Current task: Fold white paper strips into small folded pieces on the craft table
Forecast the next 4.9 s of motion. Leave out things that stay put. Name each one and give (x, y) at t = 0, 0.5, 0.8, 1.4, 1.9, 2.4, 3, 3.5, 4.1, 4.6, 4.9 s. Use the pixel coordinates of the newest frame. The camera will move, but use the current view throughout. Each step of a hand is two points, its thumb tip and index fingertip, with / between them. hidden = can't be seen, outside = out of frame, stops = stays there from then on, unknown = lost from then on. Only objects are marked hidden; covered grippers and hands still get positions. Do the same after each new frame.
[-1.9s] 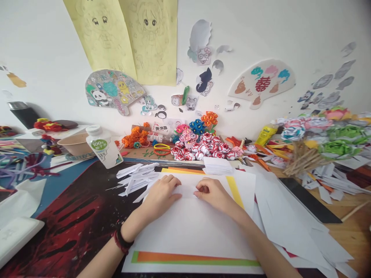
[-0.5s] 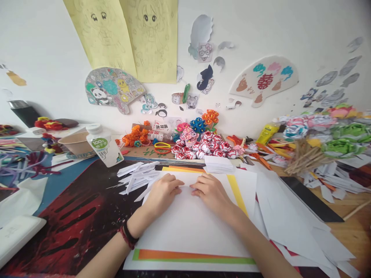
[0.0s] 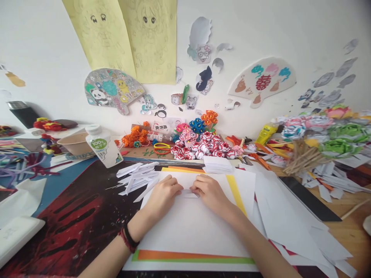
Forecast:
left hand: (180, 189)/(183, 192) (179, 189)/(183, 189) (180, 189)/(183, 190) (181, 193)/(181, 193) (180, 194)/(179, 195) (176, 190)/(177, 193) (178, 190)/(181, 191) (183, 193)/(179, 197) (179, 198)/(174, 200) (185, 194)/(184, 197) (189, 198)/(188, 206)
right hand: (195, 188)/(194, 194) (192, 188)/(190, 191) (191, 193)/(189, 190) (191, 190)/(192, 194) (195, 193)/(192, 193) (200, 196)/(192, 194) (196, 192)/(190, 193) (196, 192)/(195, 197) (196, 200)/(193, 198) (196, 195)/(189, 194) (194, 197)/(193, 205)

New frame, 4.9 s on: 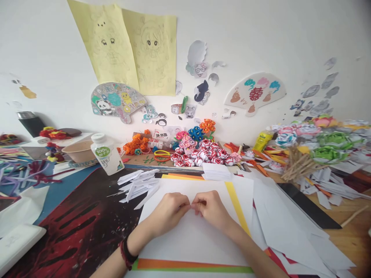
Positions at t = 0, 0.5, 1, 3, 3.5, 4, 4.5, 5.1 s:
white paper strip: (191, 205) (192, 201) (189, 196) hidden hidden hidden hidden hidden
white paper strip: hidden hidden hidden (201, 169) (185, 188) (190, 180) (188, 185) (189, 194)
left hand: (189, 205)/(188, 213) (186, 200)/(186, 208) (181, 194)/(183, 200) (186, 192)/(190, 191) (180, 182)/(179, 182) (183, 186)/(188, 179) (184, 184)/(186, 180) (190, 186)/(189, 193)
right hand: (194, 203)/(193, 211) (198, 197)/(197, 205) (200, 194)/(197, 197) (209, 167)/(207, 168) (189, 182)/(185, 185) (188, 184)/(184, 190) (192, 179)/(189, 192) (192, 182)/(190, 183)

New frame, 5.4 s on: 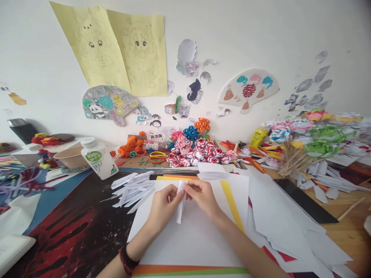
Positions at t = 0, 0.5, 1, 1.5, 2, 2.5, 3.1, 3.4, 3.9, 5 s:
white paper strip: (181, 201) (180, 201) (178, 201) (178, 202) (179, 206) (179, 208) (184, 215) (185, 213) (187, 208) (188, 199)
left hand: (184, 190)/(179, 200) (180, 187)/(181, 193) (180, 187)/(179, 193) (180, 187)/(179, 193) (179, 186)/(176, 197) (179, 188)/(177, 193) (177, 187)/(174, 199) (181, 190)/(178, 204) (182, 191)/(180, 204) (187, 195)/(183, 207)
right hand: (183, 184)/(184, 191) (184, 185)/(183, 191) (182, 187)/(182, 195) (183, 186)/(182, 195) (184, 187)/(186, 201) (183, 189)/(187, 204) (182, 193)/(190, 206) (185, 190)/(191, 205) (187, 186)/(193, 202) (192, 181)/(197, 197)

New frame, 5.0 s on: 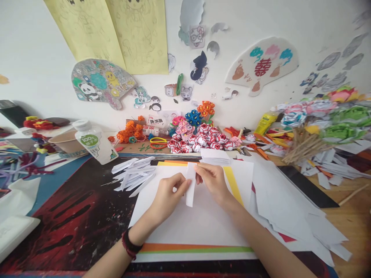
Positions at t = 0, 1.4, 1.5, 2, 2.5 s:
white paper strip: (191, 185) (197, 171) (195, 171) (190, 173) (185, 168)
left hand: (190, 181)/(185, 192) (191, 180)/(187, 194) (190, 178)/(187, 194) (188, 175)/(186, 176) (179, 166)/(180, 165)
right hand: (196, 166)/(201, 182) (205, 157)/(204, 169) (203, 158)/(198, 165) (189, 170)/(186, 168) (187, 163)/(182, 164)

